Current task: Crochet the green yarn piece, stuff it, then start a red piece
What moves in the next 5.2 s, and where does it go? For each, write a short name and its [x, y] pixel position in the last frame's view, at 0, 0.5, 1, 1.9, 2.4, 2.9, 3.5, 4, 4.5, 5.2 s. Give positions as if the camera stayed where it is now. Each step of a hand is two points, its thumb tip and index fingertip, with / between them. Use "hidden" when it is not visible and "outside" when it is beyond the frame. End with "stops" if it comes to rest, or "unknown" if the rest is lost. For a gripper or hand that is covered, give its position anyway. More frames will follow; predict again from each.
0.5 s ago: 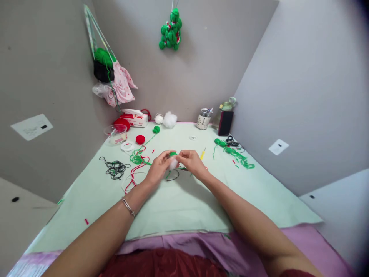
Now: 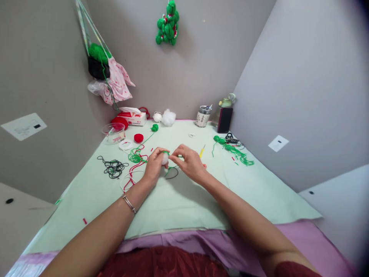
small white stuffing tuft: [165, 159] [168, 160] [171, 162] [168, 163] [174, 157] [168, 158] [171, 159] [172, 162] [173, 157] [172, 158]

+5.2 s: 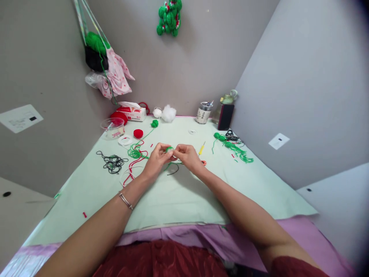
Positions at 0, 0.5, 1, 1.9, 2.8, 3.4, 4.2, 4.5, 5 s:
green crochet piece: [170, 150] [166, 150] [167, 150] [165, 151] [167, 150] [162, 146] [164, 148] stops
yellow crochet hook: [201, 149] [201, 149] [201, 149] [201, 149] [201, 149] [192, 151] [175, 154] [173, 158] [177, 159]
left hand: [173, 151]/[170, 149] [170, 151]/[166, 148] [172, 151]/[167, 148] [171, 151]/[167, 149] [171, 152]/[166, 147] [165, 147]/[162, 143] [167, 149]/[166, 144] [167, 150]/[167, 143] [169, 151]/[169, 144]
right hand: [171, 150]/[177, 157] [171, 154]/[171, 160] [171, 153]/[174, 159] [170, 155]/[171, 160] [170, 155]/[172, 162] [194, 144]/[194, 141] [173, 155]/[166, 157] [172, 154]/[167, 161] [171, 155]/[171, 158]

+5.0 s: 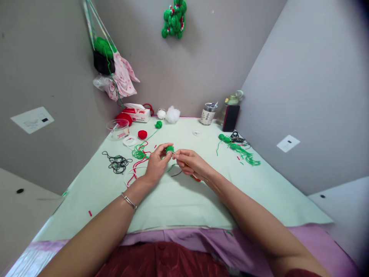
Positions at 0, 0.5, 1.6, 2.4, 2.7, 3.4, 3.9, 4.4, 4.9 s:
yellow crochet hook: [181, 160] [187, 164] [208, 152] stops
left hand: [173, 152]/[173, 145] [175, 153]/[176, 149] [174, 150]/[170, 145] [178, 151]/[175, 150] [175, 155]/[173, 151] [174, 155]/[172, 151] [174, 153]/[173, 149] [174, 147]/[176, 148] [181, 159]/[179, 154]
right hand: [174, 156]/[175, 159] [177, 154]/[175, 159] [181, 152]/[180, 151] [177, 154]/[180, 161] [175, 157]/[175, 165] [174, 160]/[172, 164] [173, 158]/[173, 162] [177, 150]/[179, 156] [181, 150]/[183, 155]

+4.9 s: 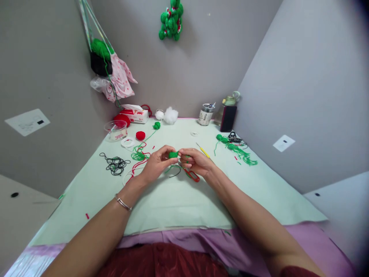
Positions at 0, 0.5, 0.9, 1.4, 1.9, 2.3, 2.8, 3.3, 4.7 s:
green crochet piece: [173, 155] [177, 157] [172, 156] [165, 148] [165, 149] [165, 152] [168, 153] [169, 153] [165, 149]
yellow crochet hook: [204, 152] [204, 152] [199, 146] [195, 158] [184, 165] [184, 169] [186, 168] [188, 167] [209, 152]
left hand: [178, 160]/[176, 155] [181, 161]/[178, 156] [174, 151]/[174, 152] [168, 149]/[168, 145] [168, 150]/[169, 145] [169, 153]/[166, 149] [170, 156]/[170, 150] [172, 155]/[173, 150] [170, 150]/[168, 146]
right hand: [178, 151]/[181, 156] [180, 151]/[183, 158] [199, 146]/[199, 145] [185, 152]/[185, 153] [174, 156]/[169, 161] [170, 158]/[167, 166] [172, 158]/[169, 165] [175, 155]/[173, 162] [170, 157]/[169, 162]

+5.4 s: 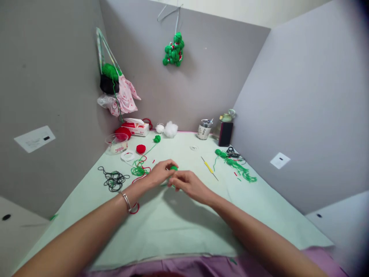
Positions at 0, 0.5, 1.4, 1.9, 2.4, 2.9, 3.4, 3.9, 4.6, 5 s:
small white stuffing tuft: hidden hidden hidden [165, 113] [159, 125] [159, 150] [172, 165] [178, 168] hidden hidden
left hand: [176, 171]/[177, 169] [167, 143]/[168, 141] [172, 128]/[172, 127] [164, 108]/[166, 113] [160, 114]/[158, 126] [164, 144]/[162, 143] [172, 159]/[169, 156] [180, 168]/[181, 167] [175, 166]/[175, 161] [175, 167]/[173, 163]
right hand: [170, 179]/[173, 186] [178, 139]/[178, 128] [168, 136]/[168, 132] [173, 130]/[175, 126] [170, 132]/[167, 134] [175, 168]/[170, 164] [172, 173]/[171, 174] [176, 170]/[176, 173] [177, 171]/[177, 168] [179, 165]/[178, 167]

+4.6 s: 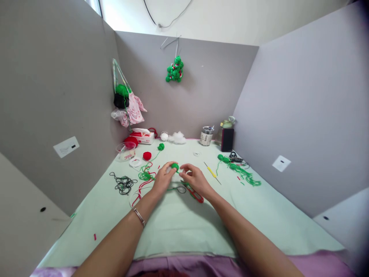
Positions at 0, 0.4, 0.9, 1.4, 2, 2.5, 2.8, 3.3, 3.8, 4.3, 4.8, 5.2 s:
right hand: [180, 173]/[180, 171] [182, 168]/[180, 170] [177, 172]/[180, 180] [182, 168]/[185, 176] [179, 173]/[181, 178] [177, 170]/[178, 180] [179, 170]/[182, 178] [175, 176]/[176, 181] [181, 170]/[182, 176] [177, 176]/[179, 180] [180, 173]/[181, 179] [177, 172]/[178, 181]

